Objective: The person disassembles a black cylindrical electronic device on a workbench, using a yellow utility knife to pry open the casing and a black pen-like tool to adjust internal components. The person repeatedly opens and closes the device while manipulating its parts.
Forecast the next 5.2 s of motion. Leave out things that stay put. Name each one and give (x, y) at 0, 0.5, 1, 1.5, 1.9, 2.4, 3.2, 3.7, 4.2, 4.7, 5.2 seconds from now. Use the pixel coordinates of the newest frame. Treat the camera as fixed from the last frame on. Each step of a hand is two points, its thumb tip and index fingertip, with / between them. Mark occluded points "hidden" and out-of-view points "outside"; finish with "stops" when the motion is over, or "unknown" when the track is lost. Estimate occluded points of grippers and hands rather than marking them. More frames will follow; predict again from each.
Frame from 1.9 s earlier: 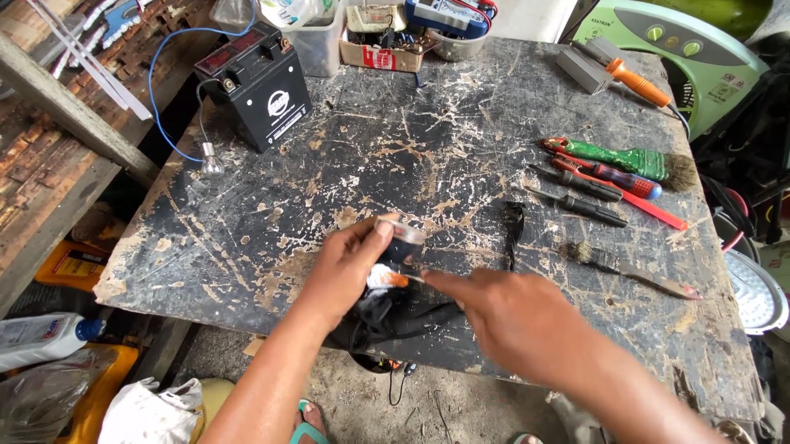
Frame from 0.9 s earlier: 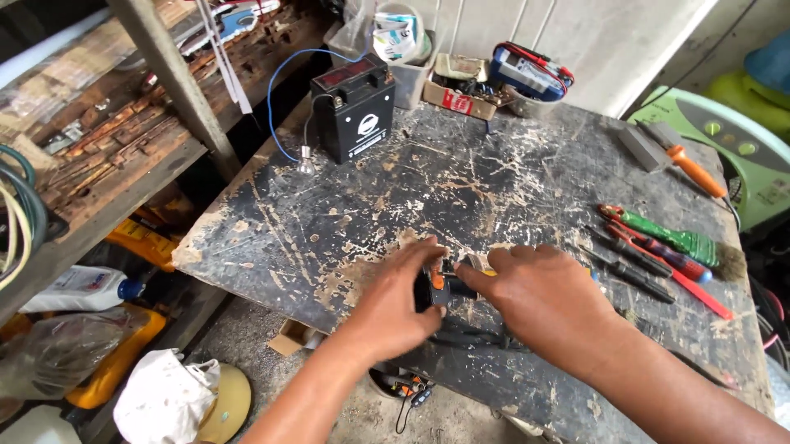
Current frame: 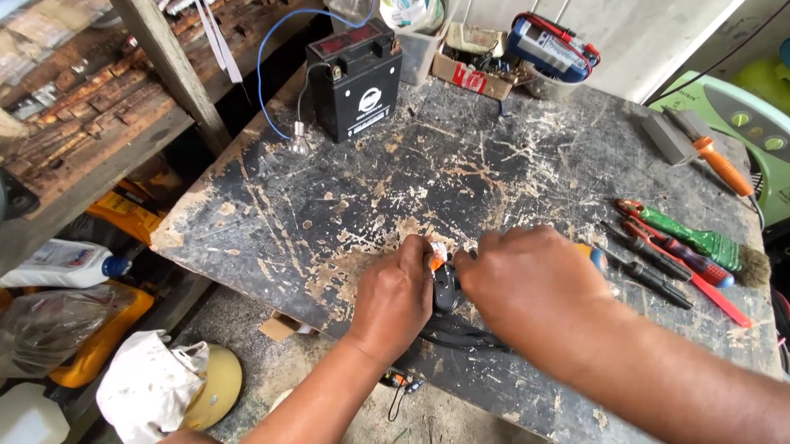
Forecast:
black headlamp with strap: (444, 284) (454, 276) (456, 273) (452, 279) (461, 278) (461, 283) (461, 281) (460, 280) (458, 286) (474, 288) (465, 291)
yellow-handled screwdriver: (583, 252) (509, 306) (484, 292) (470, 272) (458, 257) (461, 257) hidden hidden (469, 261) (517, 283) (509, 280)
left hand: (425, 260)/(426, 255) (426, 269)/(429, 269) (429, 280)/(417, 283) (424, 279)/(424, 280) (430, 275)/(423, 279) (433, 260)/(430, 257) (430, 259)/(434, 263) (434, 285)/(432, 284) (457, 286)/(448, 274) (461, 271)/(463, 254) (457, 273)/(443, 265)
right hand: (498, 295)/(477, 285) (478, 314)/(463, 264) (488, 316)/(459, 261) (524, 281)/(464, 257) (517, 261)/(459, 255) (522, 269)/(465, 252) (482, 315)/(464, 266) (488, 295)/(469, 256) (503, 277)/(483, 268) (523, 290)/(488, 262) (508, 280)/(479, 265)

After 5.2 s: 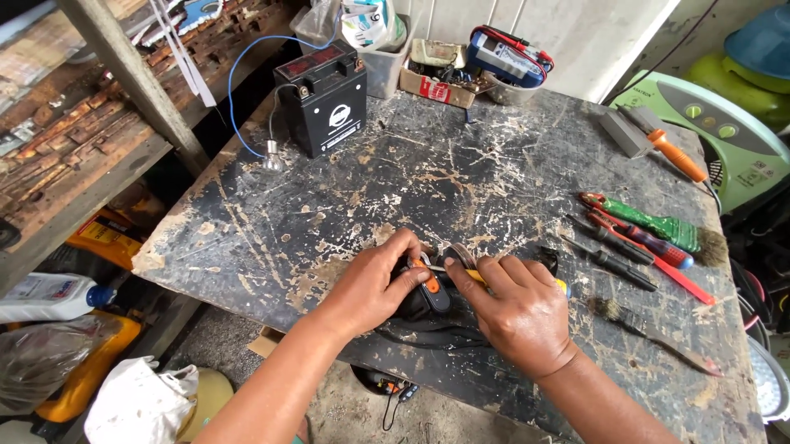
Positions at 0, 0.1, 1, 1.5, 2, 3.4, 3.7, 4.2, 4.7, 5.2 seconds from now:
black headlamp with strap: (438, 290) (439, 291) (447, 280) (453, 314) (452, 316) (459, 321) stops
yellow-handled screwdriver: (479, 276) (477, 276) (559, 235) (463, 281) (460, 289) (604, 310) (470, 284) (466, 284) (468, 285) (597, 318)
left hand: (430, 273)/(416, 267) (429, 275)/(414, 268) (433, 280)/(432, 261) (442, 294)/(457, 275) (440, 286)/(445, 272) (439, 274)/(434, 282) (438, 282)/(436, 283) (445, 283)/(443, 274) (437, 280)/(435, 281) (433, 282)/(436, 280)
right hand: (479, 276)/(450, 264) (476, 276)/(448, 263) (486, 259)/(459, 260) (499, 302)/(474, 290) (488, 318)/(471, 290) (514, 311)/(498, 308) (509, 315)/(480, 287) (500, 312)/(478, 283) (509, 300)/(486, 290) (508, 316)/(496, 316)

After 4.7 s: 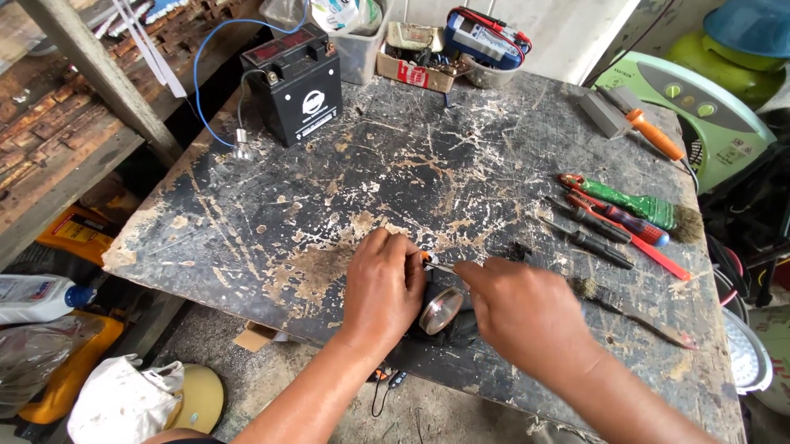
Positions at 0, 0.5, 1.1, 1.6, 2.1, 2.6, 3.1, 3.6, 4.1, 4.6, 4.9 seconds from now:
yellow-handled screwdriver: (444, 268) (570, 295) (542, 319) (578, 321) (457, 272) (585, 313) (457, 274) (471, 299) (487, 328) (485, 338) (487, 338)
left hand: (415, 264)/(412, 265) (410, 265)/(413, 263) (428, 269)/(424, 245) (417, 278)/(420, 264) (418, 280)/(421, 260) (399, 277)/(415, 257) (406, 272)/(416, 258) (422, 275)/(418, 264) (416, 273)/(413, 269) (426, 271)/(415, 271) (428, 268)/(412, 272)
right hand: (485, 280)/(463, 272) (485, 296)/(473, 297) (472, 294)/(455, 266) (485, 292)/(472, 274) (482, 292)/(475, 288) (484, 290)/(477, 290) (485, 294)/(479, 289) (487, 284)/(464, 280) (453, 318)/(461, 285) (440, 335)/(453, 288) (441, 335)/(451, 292)

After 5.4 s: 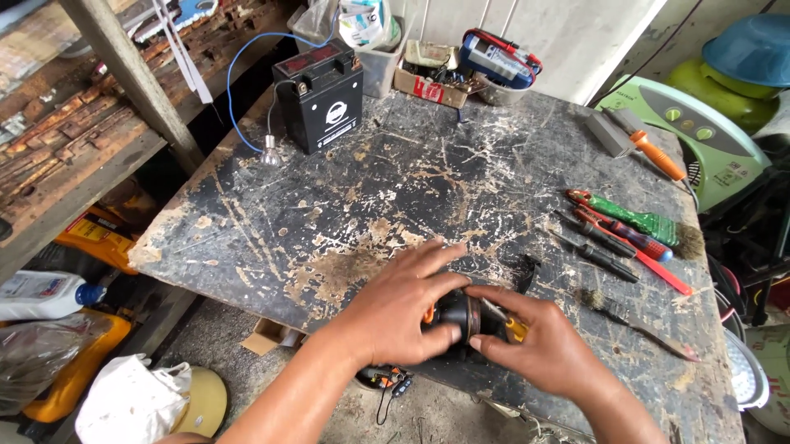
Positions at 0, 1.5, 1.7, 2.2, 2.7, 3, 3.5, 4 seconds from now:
black headlamp with strap: (452, 317) (459, 306) (461, 306) (464, 313) (471, 323) (462, 325) (452, 293) (467, 270)
yellow-handled screwdriver: (515, 328) (534, 312) (526, 325) (524, 355) (509, 333) (503, 328) (482, 290) (516, 269)
left hand: (452, 329)/(473, 279) (479, 348)/(448, 288) (476, 334)/(448, 286) (466, 335)/(471, 283) (475, 335)/(490, 302) (451, 339)/(481, 302) (436, 295)/(442, 275) (476, 307)/(471, 213)
right hand: (473, 342)/(472, 284) (520, 318)/(523, 285) (513, 335)/(517, 306) (508, 362)/(513, 332) (491, 343)/(493, 321) (482, 336)/(490, 317) (442, 311)/(462, 283) (482, 279)/(489, 254)

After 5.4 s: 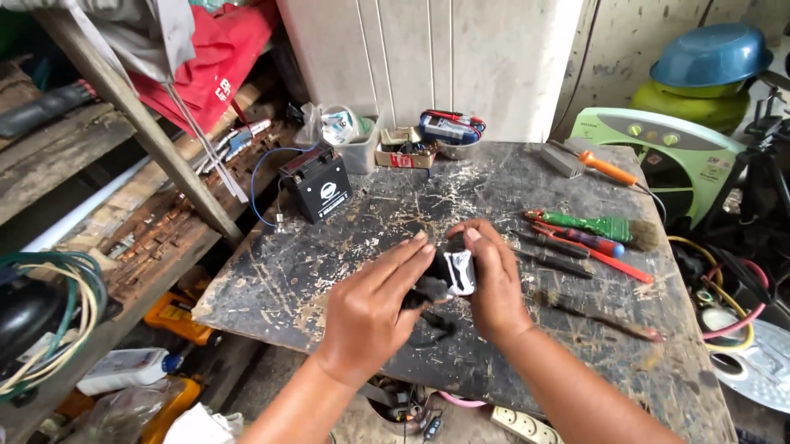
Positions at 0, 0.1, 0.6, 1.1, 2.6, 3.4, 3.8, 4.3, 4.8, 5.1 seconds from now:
black headlamp with strap: (453, 270) (449, 272) (394, 269) (374, 273) (373, 284) (366, 290) (372, 275) (376, 291) (380, 295) (382, 297)
left hand: (434, 298)/(434, 255) (414, 288)/(426, 251) (388, 287)/(381, 245) (365, 291)/(360, 242) (350, 294)/(364, 261) (367, 284)/(369, 266) (342, 285)/(355, 249) (360, 287)/(372, 272) (363, 286)/(378, 276) (363, 286)/(382, 279)
right hand: (470, 232)/(449, 239) (468, 236)/(450, 239) (421, 264)/(426, 243) (396, 266)/(394, 248) (384, 299)/(393, 269) (370, 307)/(380, 271) (375, 293)/(398, 260) (391, 271)/(392, 256) (396, 267)/(389, 266) (396, 267)/(389, 270)

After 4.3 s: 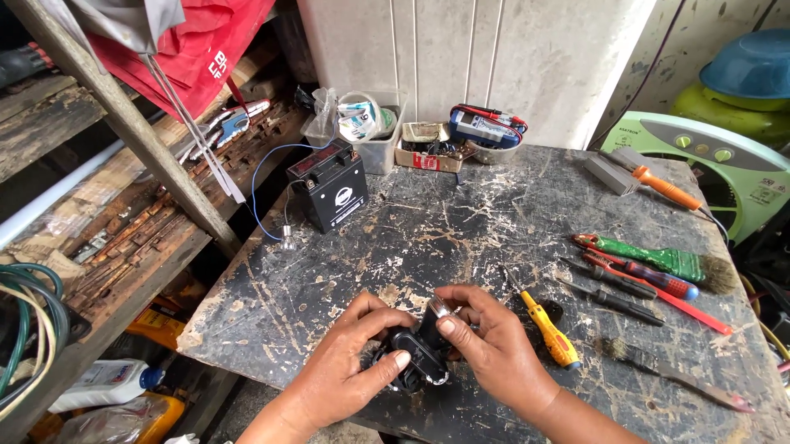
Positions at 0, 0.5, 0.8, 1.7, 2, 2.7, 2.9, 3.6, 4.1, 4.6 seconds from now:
black headlamp with strap: (422, 348) (425, 352) (427, 353) (418, 335) (417, 333) (415, 333) (423, 332) (421, 349) (418, 337) (400, 329)
left hand: (407, 350)/(418, 324) (410, 348)/(425, 329) (408, 346)/(428, 331) (401, 322)/(408, 299) (398, 319)/(402, 295) (435, 366)/(400, 288) (439, 362)/(403, 292) (442, 387)/(434, 329) (436, 349)/(430, 330) (415, 318)/(390, 273)
right hand: (440, 321)/(435, 295) (445, 314)/(429, 305) (444, 312)/(429, 311) (450, 305)/(434, 300) (455, 306)/(431, 294) (438, 342)/(436, 306) (431, 316)/(433, 307) (427, 320)/(423, 317) (422, 301)/(432, 300) (590, 297)/(583, 299)

